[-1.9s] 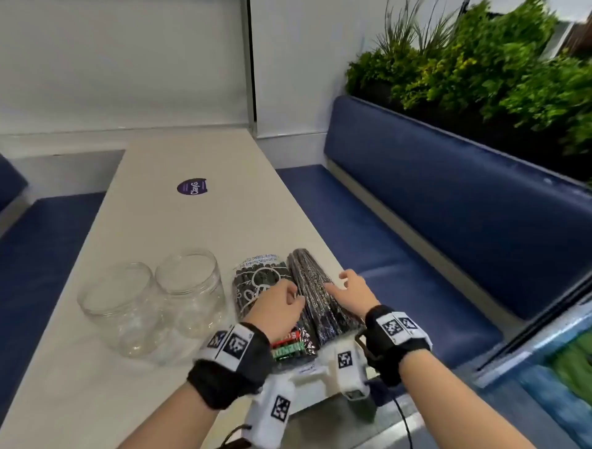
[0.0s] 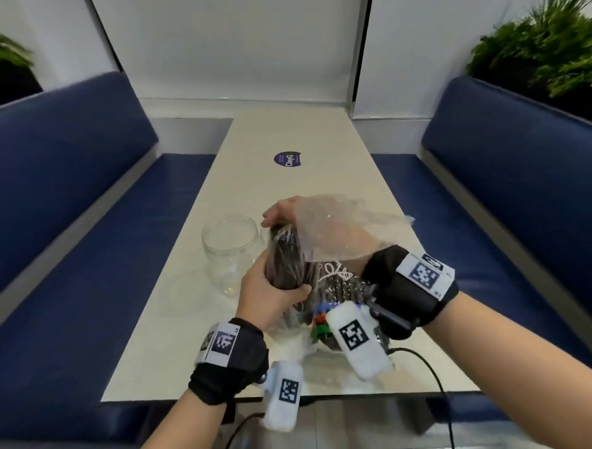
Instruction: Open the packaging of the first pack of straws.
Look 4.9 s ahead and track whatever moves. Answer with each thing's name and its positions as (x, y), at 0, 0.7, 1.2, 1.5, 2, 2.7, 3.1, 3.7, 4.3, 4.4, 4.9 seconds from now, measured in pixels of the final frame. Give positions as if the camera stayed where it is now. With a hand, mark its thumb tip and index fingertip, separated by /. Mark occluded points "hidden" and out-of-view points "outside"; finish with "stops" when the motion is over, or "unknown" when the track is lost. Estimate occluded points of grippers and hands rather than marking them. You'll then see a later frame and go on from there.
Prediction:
bundle of thin black straws: (288, 268) (278, 274) (285, 279) (264, 270) (270, 287) (266, 279) (272, 285) (256, 284) (270, 282) (267, 283) (259, 274)
plain clear plastic bag: (301, 243) (281, 229) (292, 236) (259, 225) (283, 241) (257, 220) (274, 231) (249, 266) (264, 294) (263, 298) (260, 301)
left hand: (311, 284)/(294, 252) (299, 279)/(280, 245) (302, 294)/(289, 261) (287, 267)/(264, 244) (283, 308)/(277, 267) (290, 297)/(273, 259) (255, 309)/(250, 257) (284, 294)/(278, 265) (283, 327)/(276, 284) (289, 321)/(280, 287) (286, 314)/(278, 284)
right hand: (282, 217)/(272, 204) (311, 189)/(299, 174) (367, 94)/(352, 132) (285, 189)/(292, 184) (324, 161)/(308, 182) (238, 287)/(254, 240) (259, 297)/(261, 263) (270, 322)/(273, 257) (255, 303)/(253, 274) (248, 300)/(249, 277) (229, 296)/(249, 266)

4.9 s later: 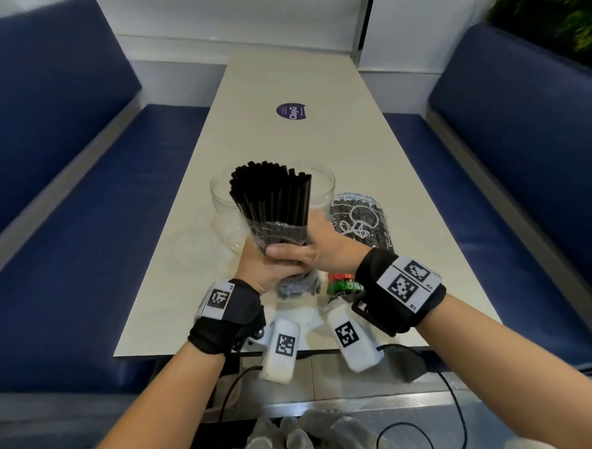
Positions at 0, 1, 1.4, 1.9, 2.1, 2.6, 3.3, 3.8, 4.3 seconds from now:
bundle of thin black straws: (279, 227) (258, 139) (262, 155) (283, 150) (290, 161) (299, 161) (310, 186) stops
plain clear plastic bag: (285, 255) (286, 127) (286, 141) (259, 45) (278, 60) (312, 89) (320, 133) (353, 69) outside
left hand: (307, 270)/(300, 239) (242, 171)/(251, 142) (234, 165)/(242, 151) (263, 130)/(262, 131) (282, 141)/(271, 147) (304, 159)/(311, 150) (313, 104)/(260, 92) outside/(337, 8) outside
right hand: (251, 248)/(266, 219) (299, 212)/(331, 157) (294, 203)/(318, 165) (295, 206)/(313, 169) (292, 207)/(311, 177) (296, 207)/(319, 164) (295, 208)/(319, 163) (292, 209)/(312, 170) (360, 126)/(413, 80)

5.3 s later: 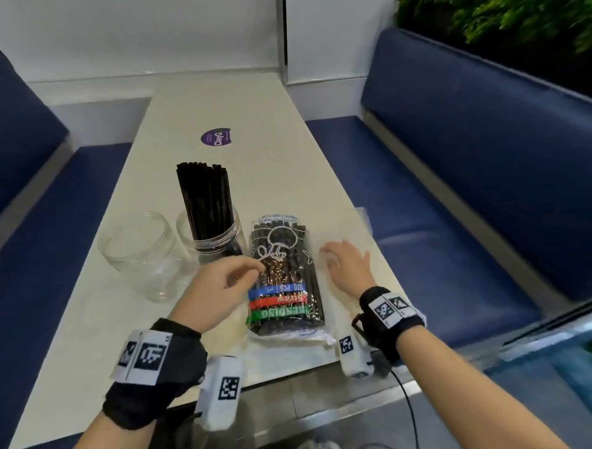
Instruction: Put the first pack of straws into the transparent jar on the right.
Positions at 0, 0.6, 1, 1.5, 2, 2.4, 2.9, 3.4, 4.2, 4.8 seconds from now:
bundle of thin black straws: (211, 220) (211, 220) (211, 220) (208, 224) (211, 231) (210, 232) (213, 230) (204, 237) (204, 236) (206, 231)
plain clear plastic bag: (347, 245) (341, 230) stops
left hand: (257, 270)/(270, 269) (200, 242)/(190, 231) (206, 255)/(198, 237) (198, 251)/(190, 240) (196, 257)/(189, 247) (196, 257)/(189, 249) (195, 256)/(189, 247) (195, 255)/(189, 242) stops
right hand: (334, 257)/(321, 249) (314, 251)/(311, 246) (268, 224)/(268, 219) (156, 208)/(145, 168) (166, 187)/(172, 183) (176, 183)/(173, 187) (187, 179)/(198, 191) (164, 218)/(184, 202) (138, 204)/(130, 200) (175, 178)/(190, 183)

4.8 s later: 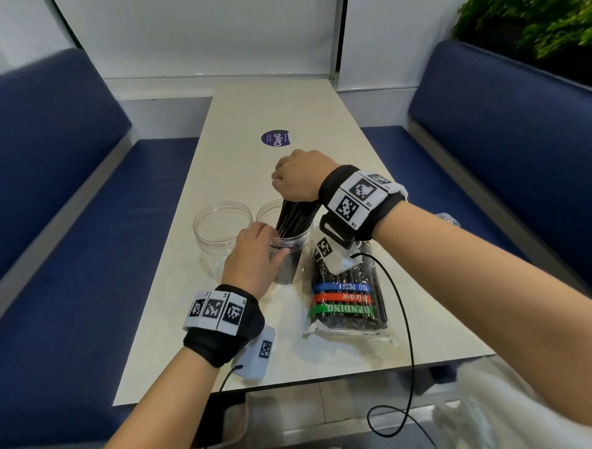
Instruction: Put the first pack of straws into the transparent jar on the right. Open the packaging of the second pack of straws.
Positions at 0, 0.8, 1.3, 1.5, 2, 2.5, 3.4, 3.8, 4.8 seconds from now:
bundle of thin black straws: (294, 225) (295, 221) (297, 213) stops
bundle of thick black straws: (345, 280) (345, 280) (345, 280) (345, 280) (353, 279) (358, 287) (303, 289) (293, 279) (282, 275)
printed plastic straw bag: (345, 282) (345, 282) (345, 282) (345, 282) (352, 281) (356, 292) (302, 287) (293, 288) (283, 309)
left hand: (286, 245)/(276, 234) (286, 242)/(278, 230) (312, 270)/(305, 272) (326, 280)/(306, 277) (356, 301)/(335, 294) (347, 321)/(339, 293) (320, 306)/(287, 244) (313, 296)/(280, 251) (305, 312)/(278, 269)
right hand: (275, 173)/(280, 179) (294, 167)/(303, 187) (364, 219)/(367, 207) (357, 285)/(360, 268) (363, 298)/(368, 271) (355, 296)/(372, 278) (297, 310)/(310, 254) (277, 313)/(285, 261) (274, 298)/(277, 257)

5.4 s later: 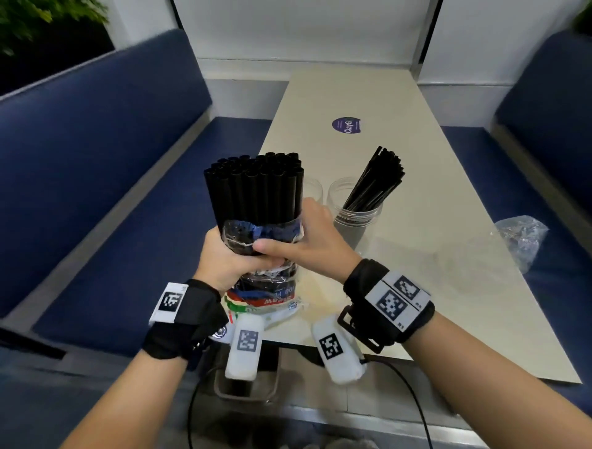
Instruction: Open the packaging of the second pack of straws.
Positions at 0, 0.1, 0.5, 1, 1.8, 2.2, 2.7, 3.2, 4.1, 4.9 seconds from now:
bundle of thick black straws: (259, 227) (232, 222) (195, 199) (224, 175) (242, 150) (249, 144) (252, 145) (256, 144) (259, 150) (261, 151)
printed plastic straw bag: (262, 268) (238, 261) (187, 232) (211, 178) (201, 103) (218, 107) (220, 109) (231, 111) (236, 113) (241, 119)
transparent plastic jar: (312, 196) (312, 196) (293, 213) (282, 235) stops
left hand: (280, 266)/(269, 233) (263, 253)/(243, 224) (213, 227)/(193, 195) (216, 204)/(236, 163) (245, 163)/(263, 157) (255, 155)/(269, 153) (262, 151)/(277, 153) (254, 148)/(258, 158) (257, 157)/(269, 160) (261, 159)/(270, 160)
right hand: (248, 245)/(267, 205) (255, 241)/(276, 188) (290, 216)/(284, 207) (288, 222)/(300, 211) (266, 214)/(285, 183) (263, 213)/(288, 182) (260, 216)/(287, 185) (261, 209)/(292, 184) (260, 224)/(282, 187) (264, 226)/(286, 188)

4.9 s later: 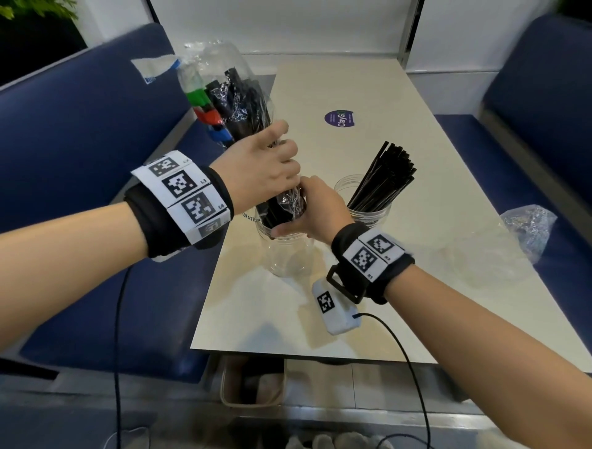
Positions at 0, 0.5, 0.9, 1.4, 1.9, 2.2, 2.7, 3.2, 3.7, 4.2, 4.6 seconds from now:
bundle of thick black straws: (259, 153) (257, 162) (260, 168) (257, 179) (271, 189) (276, 200) stops
printed plastic straw bag: (236, 118) (238, 129) (236, 127) (221, 131) (252, 129) (241, 106) (233, 84) outside (508, 10) (469, 242) (411, 240)
left hand: (261, 161)/(270, 162) (267, 177)/(281, 176) (233, 182)/(305, 152) (221, 133)/(104, 108) (285, 161)/(259, 143) (276, 139)/(257, 116) (273, 120)/(259, 95) outside (589, 32)/(536, 5) (456, 208)/(455, 196) (325, 251)/(296, 268)
right hand: (268, 233)/(288, 190) (253, 233)/(293, 184) (256, 230)/(293, 182) (259, 226)/(292, 183) (265, 238)/(296, 186) (276, 240)/(309, 185) (278, 242)/(301, 186) (310, 132)/(351, 78) (523, 82)/outside (496, 260)/(489, 244) (436, 240)/(439, 227)

